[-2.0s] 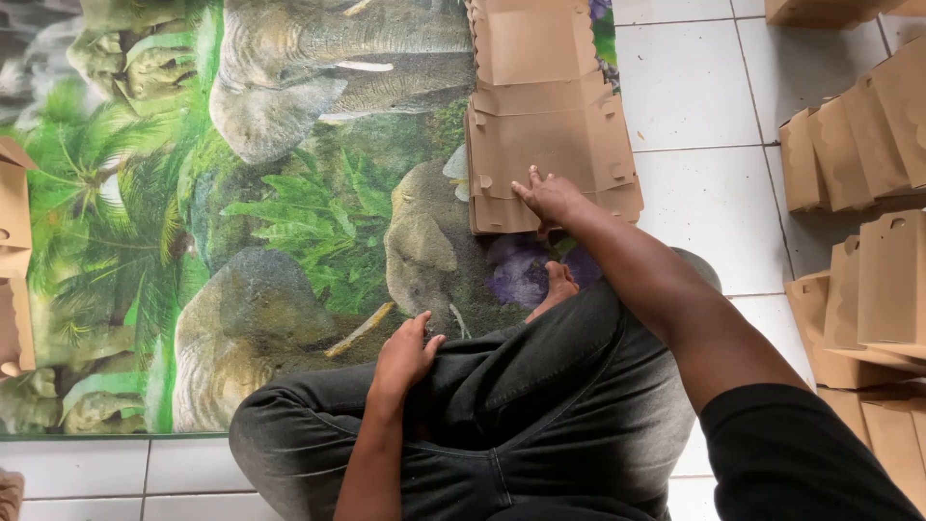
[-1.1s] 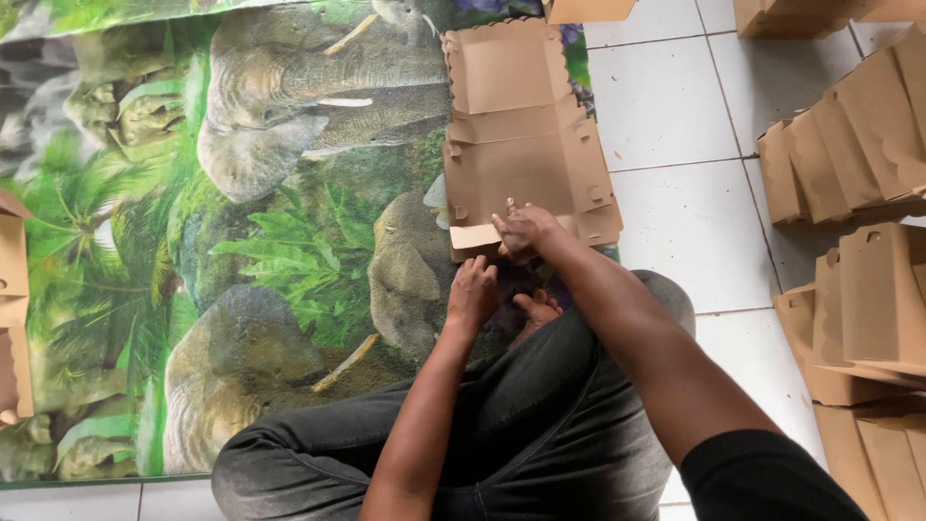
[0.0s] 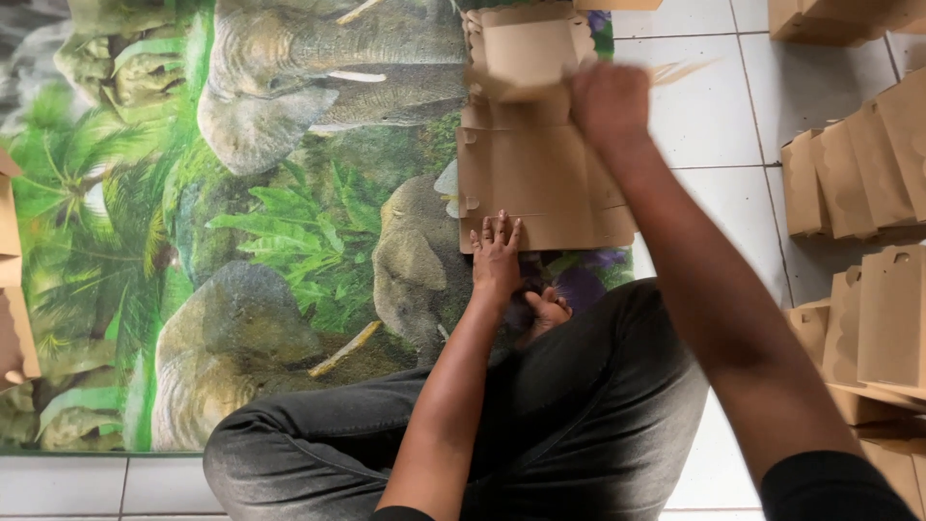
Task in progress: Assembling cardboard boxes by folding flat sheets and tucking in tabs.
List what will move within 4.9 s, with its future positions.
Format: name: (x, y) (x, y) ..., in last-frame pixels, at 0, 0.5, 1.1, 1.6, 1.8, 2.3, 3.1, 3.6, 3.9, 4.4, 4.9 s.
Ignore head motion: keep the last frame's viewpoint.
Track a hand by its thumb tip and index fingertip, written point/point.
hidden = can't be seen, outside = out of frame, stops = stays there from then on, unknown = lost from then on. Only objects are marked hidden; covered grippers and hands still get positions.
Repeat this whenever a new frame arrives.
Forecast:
brown cardboard box with scalloped lid: (557, 72) (445, 141) (334, 210) (322, 211) (318, 212) (320, 211) (325, 223) (327, 227) (328, 225) stops
left hand: (514, 268)/(518, 218) (492, 273)/(505, 233) (319, 320)/(314, 322) (311, 327)/(284, 343) (304, 325)/(277, 346) (306, 326)/(279, 339) (414, 330)/(388, 289) (404, 314)/(399, 281) (386, 295)/(381, 280) (397, 315)/(400, 305) (410, 316)/(401, 297)

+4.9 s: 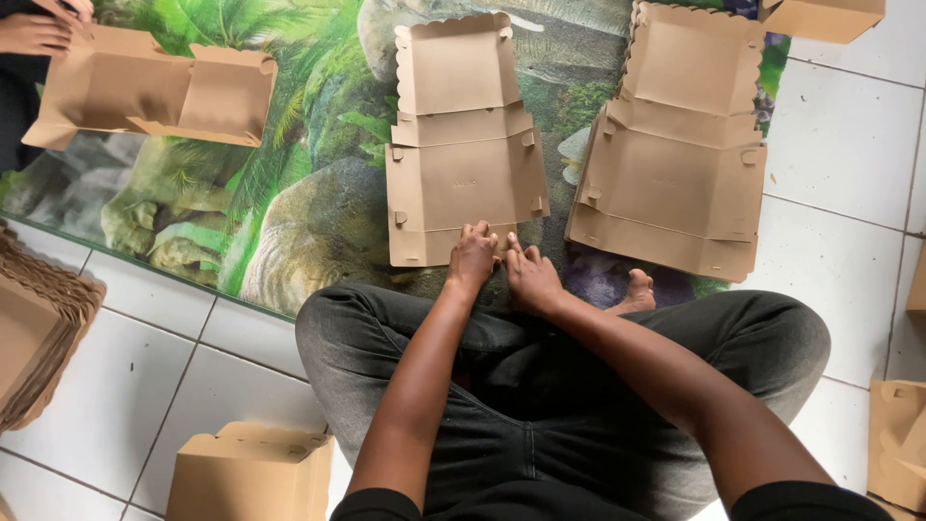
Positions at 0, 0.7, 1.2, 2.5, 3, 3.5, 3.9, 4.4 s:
left hand: (497, 262)/(494, 241) (493, 257)/(494, 243) (389, 223)/(367, 211) (436, 261)/(434, 253) (431, 256)/(425, 240) (439, 274)/(435, 273) (456, 206)/(457, 203) (436, 175)/(389, 155)
right hand: (515, 278)/(513, 267) (510, 272)/(503, 240) (505, 275)/(494, 235) (488, 272)/(457, 242) (484, 266)/(456, 243) (487, 272)/(459, 245) (485, 258)/(472, 247) (519, 176)/(515, 161)

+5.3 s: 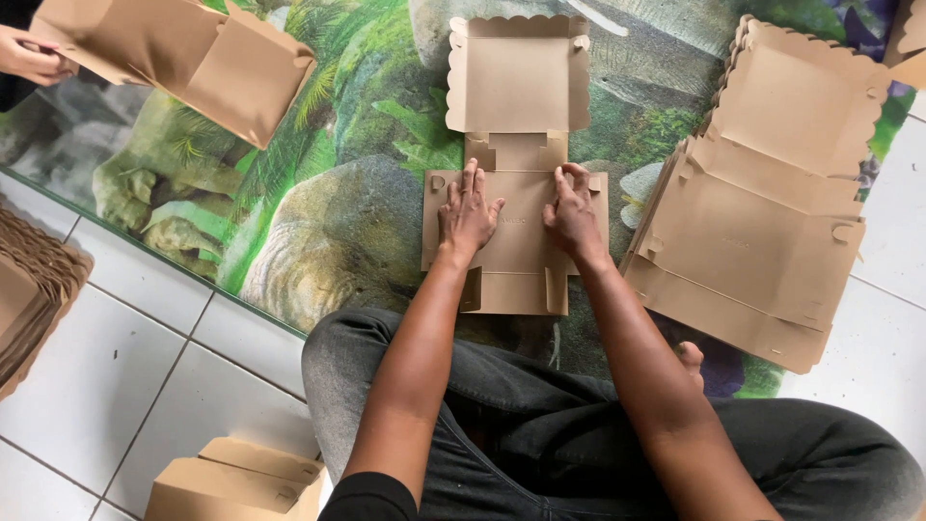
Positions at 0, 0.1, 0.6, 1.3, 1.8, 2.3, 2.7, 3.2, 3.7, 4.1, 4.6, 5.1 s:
brown cardboard box with scalloped lid: (517, 171) (516, 172) (515, 171) (520, 183) (523, 199) (516, 218) (513, 214) (516, 212) (514, 208) stops
left hand: (502, 205)/(481, 172) (502, 205)/(481, 173) (504, 202)/(485, 161) (514, 235)/(487, 189) (492, 328)/(455, 298) (457, 312)/(448, 304) (516, 294)/(507, 279) (565, 306)/(559, 304) (565, 302)/(561, 294) (563, 302)/(559, 293) (557, 299)/(553, 285) (555, 297)/(557, 287)
right hand: (551, 213)/(559, 170) (549, 212)/(556, 172) (552, 194)/(554, 166) (555, 247)/(557, 212) (557, 333)/(576, 293) (558, 326)/(569, 337) (559, 294)/(561, 312) (558, 293)/(563, 296) (593, 297)/(610, 279) (577, 294)/(592, 269) (569, 292)/(581, 268) (558, 294)/(578, 270)

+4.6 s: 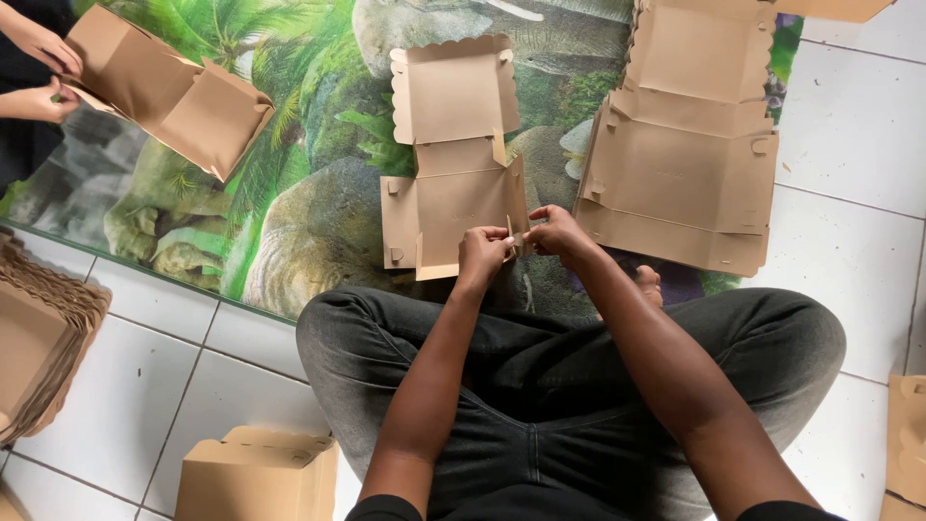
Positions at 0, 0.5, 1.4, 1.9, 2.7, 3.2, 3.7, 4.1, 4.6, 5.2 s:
left hand: (511, 242)/(506, 232) (507, 239)/(509, 231) (508, 240)/(509, 228) (511, 242)/(510, 228) (516, 245)/(515, 229) (511, 245)/(513, 231) (508, 240)/(513, 230) (506, 242)/(512, 232) (391, 243)/(371, 236) (424, 258)/(411, 240)
right hand: (523, 237)/(532, 217) (514, 241)/(529, 219) (511, 242)/(525, 218) (517, 243)/(519, 228) (514, 242)/(514, 230) (514, 234)/(510, 230) (511, 236)/(515, 230) (512, 237)/(521, 235) (527, 221)/(546, 198) (445, 263)/(446, 246)

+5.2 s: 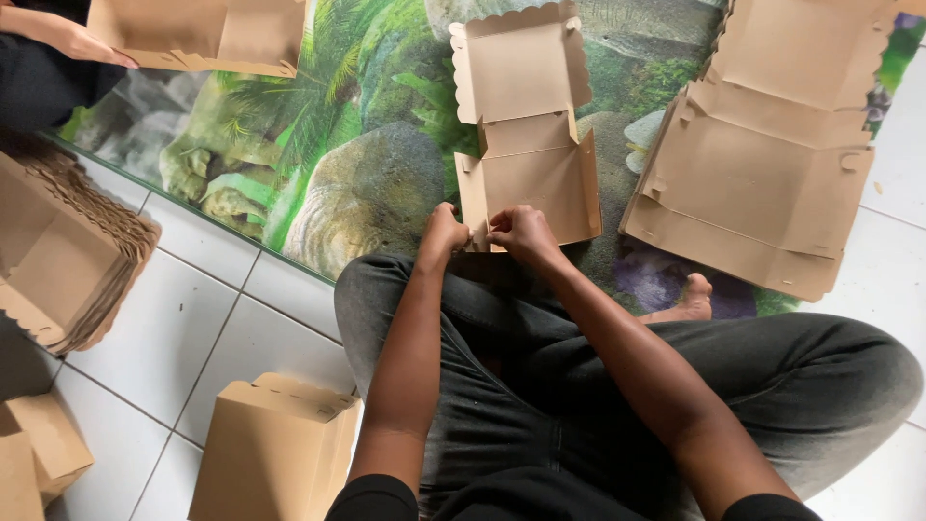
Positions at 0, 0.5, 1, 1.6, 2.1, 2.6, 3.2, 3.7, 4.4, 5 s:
brown cardboard box with scalloped lid: (527, 142) (525, 145) (523, 143) (525, 144) (526, 142) (527, 142) (530, 162) (530, 155) (520, 166) (528, 166)
left hand: (465, 232)/(454, 211) (488, 239)/(472, 223) (494, 243)/(474, 218) (500, 231)/(482, 219) (493, 232)/(491, 235) (486, 228)/(484, 232) (482, 242)/(465, 241) (508, 166)/(495, 125) (474, 172)/(482, 158) (483, 187)/(496, 154)
right hand: (488, 240)/(491, 222) (490, 239)/(493, 223) (491, 240)/(492, 226) (495, 234)/(491, 225) (504, 231)/(488, 227) (510, 227)/(503, 213) (580, 218)/(594, 180) (565, 164)/(576, 125) (554, 179)/(561, 133) (577, 176)/(564, 150)

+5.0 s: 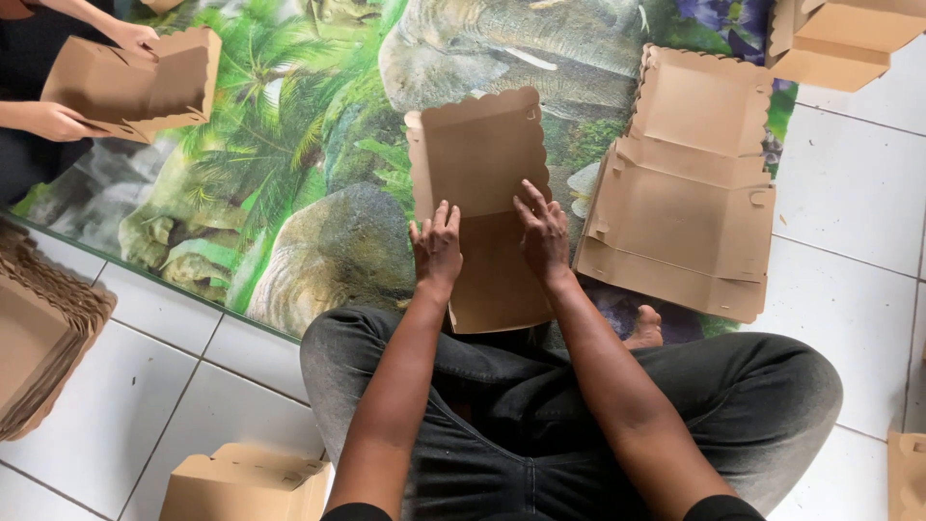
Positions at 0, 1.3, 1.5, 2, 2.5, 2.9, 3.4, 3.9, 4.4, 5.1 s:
left hand: (445, 239)/(455, 208) (504, 239)/(514, 214) (513, 235)/(517, 218) (535, 235)/(526, 234) (529, 231)/(527, 234) (534, 228)/(531, 224) (531, 222)/(531, 222) (533, 223)/(534, 224) (533, 221)/(536, 223) (545, 224)/(542, 224)
right hand: (530, 224)/(516, 202) (522, 234)/(516, 217) (548, 228)/(534, 209) (543, 227)/(554, 213) (542, 227)/(553, 213) (541, 227)/(553, 215) (543, 228)/(552, 216) (544, 229)/(553, 217) (542, 227)/(553, 217) (551, 231)/(550, 224)

